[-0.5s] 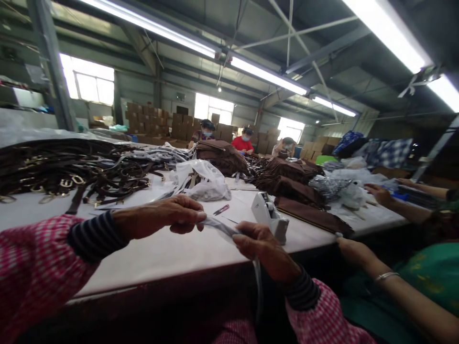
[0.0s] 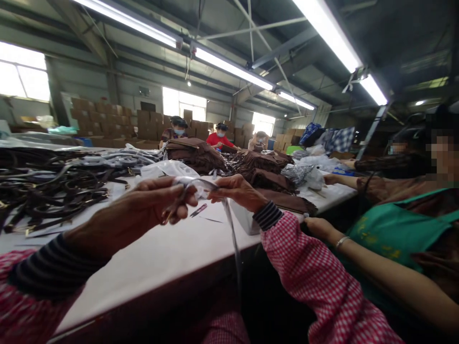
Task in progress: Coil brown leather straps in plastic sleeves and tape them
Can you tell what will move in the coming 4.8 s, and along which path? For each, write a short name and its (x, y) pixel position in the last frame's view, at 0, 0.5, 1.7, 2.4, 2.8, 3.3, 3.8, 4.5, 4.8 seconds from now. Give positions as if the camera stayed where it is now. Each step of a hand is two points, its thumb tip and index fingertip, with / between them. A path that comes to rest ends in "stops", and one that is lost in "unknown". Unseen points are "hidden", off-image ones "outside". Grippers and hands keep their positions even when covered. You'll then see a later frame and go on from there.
brown strap in plastic sleeve: (197, 182) (198, 198) (217, 251) (204, 251) (204, 210) (203, 238) (203, 215) (191, 200) (194, 230)
left hand: (186, 188)/(193, 192) (206, 172)/(207, 172) (208, 267)/(202, 275) (205, 246)/(201, 275) (201, 199)/(215, 201) (206, 246)/(202, 248) (201, 199)/(208, 215) (191, 187)/(199, 189) (201, 239)/(197, 246)
right hand: (211, 193)/(208, 194) (198, 225)/(192, 237) (230, 240)/(234, 235) (214, 243)/(216, 259) (208, 237)/(202, 243) (227, 255)/(225, 230) (214, 231)/(205, 247) (211, 276)/(203, 305) (227, 263)/(221, 252)

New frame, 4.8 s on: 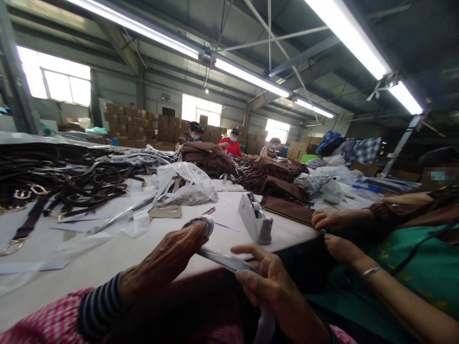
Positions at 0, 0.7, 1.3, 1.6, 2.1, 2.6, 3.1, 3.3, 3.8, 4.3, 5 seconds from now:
brown strap in plastic sleeve: (202, 232) (209, 252) (218, 231) (202, 247) (194, 242) (190, 229) (181, 229) (186, 231) (188, 246) (187, 238) (183, 233)
left hand: (208, 242)/(204, 249) (214, 230)/(217, 256) (224, 261)/(225, 257) (212, 268)/(199, 270) (195, 224)/(193, 249) (185, 207)/(190, 217) (177, 204)/(183, 216) (186, 235)/(186, 235) (179, 251)/(183, 257) (185, 246)/(191, 247) (186, 247)/(194, 248)
right hand: (233, 271)/(227, 259) (230, 236)/(225, 254) (227, 263)/(216, 269) (236, 269)/(234, 256) (216, 234)/(213, 252) (197, 230)/(193, 235) (193, 230)/(193, 234) (197, 231)/(195, 232) (202, 251)/(196, 244) (192, 248)/(190, 244) (186, 230)/(190, 233)

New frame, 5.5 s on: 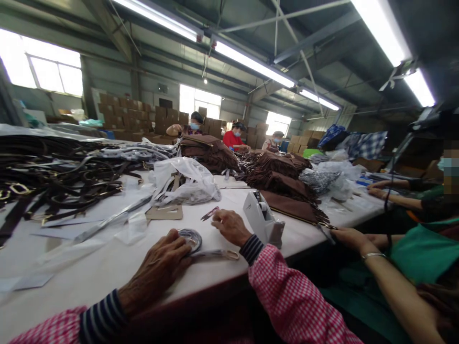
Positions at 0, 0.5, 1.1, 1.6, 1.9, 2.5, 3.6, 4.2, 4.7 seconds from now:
brown strap in plastic sleeve: (189, 241) (163, 232) (183, 231) (197, 238) (190, 238) (205, 238) (198, 237) (199, 243) (197, 246)
small paper strip: (225, 224) (220, 219) (205, 239) (226, 257) (214, 258) (211, 249) hidden hidden (194, 247)
left hand: (190, 256)/(193, 257) (169, 219)/(171, 226) (182, 219)/(188, 226) (197, 229)/(196, 237) (197, 225)/(197, 236) (211, 247)/(206, 252) (206, 250)/(206, 245) (206, 250)/(212, 244) (206, 251)/(208, 250)
right hand: (212, 225)/(212, 223) (230, 224)/(227, 225) (207, 245)/(210, 252) (201, 238)/(204, 245) (214, 237)/(211, 230) (213, 251)/(211, 257) (204, 246)/(208, 242) (204, 243)/(204, 246) (204, 246)/(204, 247)

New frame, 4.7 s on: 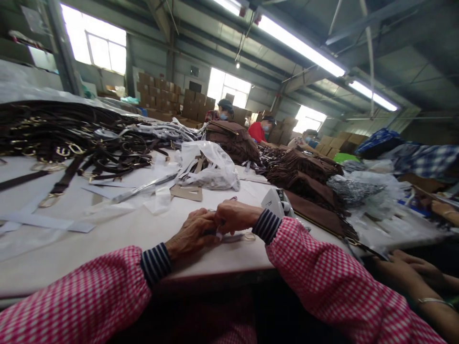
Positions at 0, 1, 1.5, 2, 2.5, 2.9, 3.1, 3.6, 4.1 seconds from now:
brown strap in plastic sleeve: (215, 231) (217, 226) (218, 225) (226, 203) (226, 208) (227, 209) (230, 213) (246, 231) (244, 233)
small paper strip: (219, 234) (219, 238) (220, 237) (225, 206) (227, 210) (228, 211) (230, 216) (248, 234) (243, 234)
piece of clear tape: hidden hidden hidden hidden (313, 231) (308, 235) (304, 259) (254, 238) (245, 236)
left hand: (224, 238)/(225, 238) (218, 240)/(220, 234) (217, 235)/(220, 233) (226, 205)/(220, 213) (229, 210)/(223, 214) (231, 212)/(225, 215) (231, 213)/(227, 220) (250, 233)/(244, 239) (246, 233)/(236, 245)
right hand: (221, 233)/(221, 234) (224, 259)/(218, 237) (229, 257)/(222, 236) (308, 220)/(305, 227) (311, 223)/(312, 226) (307, 238)/(308, 246) (302, 252)/(306, 264) (256, 238)/(259, 255) (248, 234)/(247, 252)

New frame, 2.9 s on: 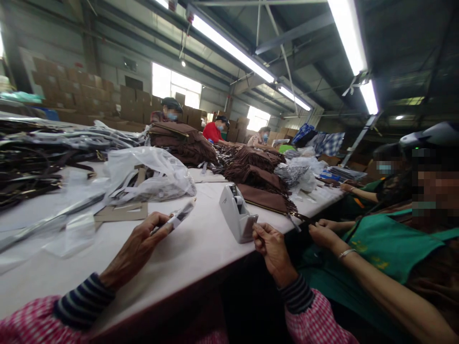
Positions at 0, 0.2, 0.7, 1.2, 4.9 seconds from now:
brown strap in plastic sleeve: (172, 222) (175, 225) (190, 239) (189, 242) hidden
brown strap in plastic sleeve: (54, 221) (54, 221) (54, 221) (54, 221) (97, 243)
small paper strip: (174, 223) (176, 228) (193, 242) (188, 245) hidden
piece of clear tape: (255, 223) (254, 245) (198, 245) (190, 245) hidden
left hand: (175, 223)/(172, 228) (175, 224)/(174, 233) (194, 241)/(190, 249) (189, 242)/(182, 259) (92, 149)/(101, 152)
right hand: (254, 225)/(257, 232) (251, 240)/(257, 248) (199, 244)/(206, 259) (192, 242)/(196, 260) unknown

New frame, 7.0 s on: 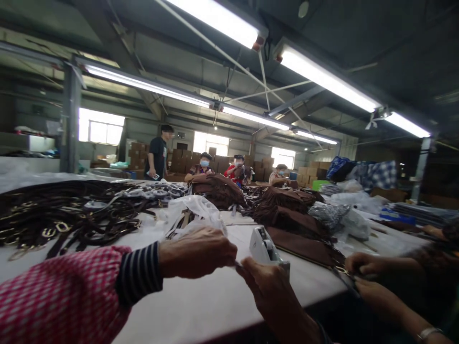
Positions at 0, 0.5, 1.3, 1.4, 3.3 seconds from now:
brown strap in plastic sleeve: (237, 265) (234, 305) (234, 327) (231, 325) (229, 275)
left hand: (229, 261)/(228, 266) (219, 305)/(225, 312) (228, 335)/outside (222, 335)/outside (229, 272)/(225, 294)
right hand: (239, 268)/(243, 283) (235, 303)/(242, 319) (246, 310)/(249, 326) (241, 310)/(246, 324) (241, 272)/(231, 275)

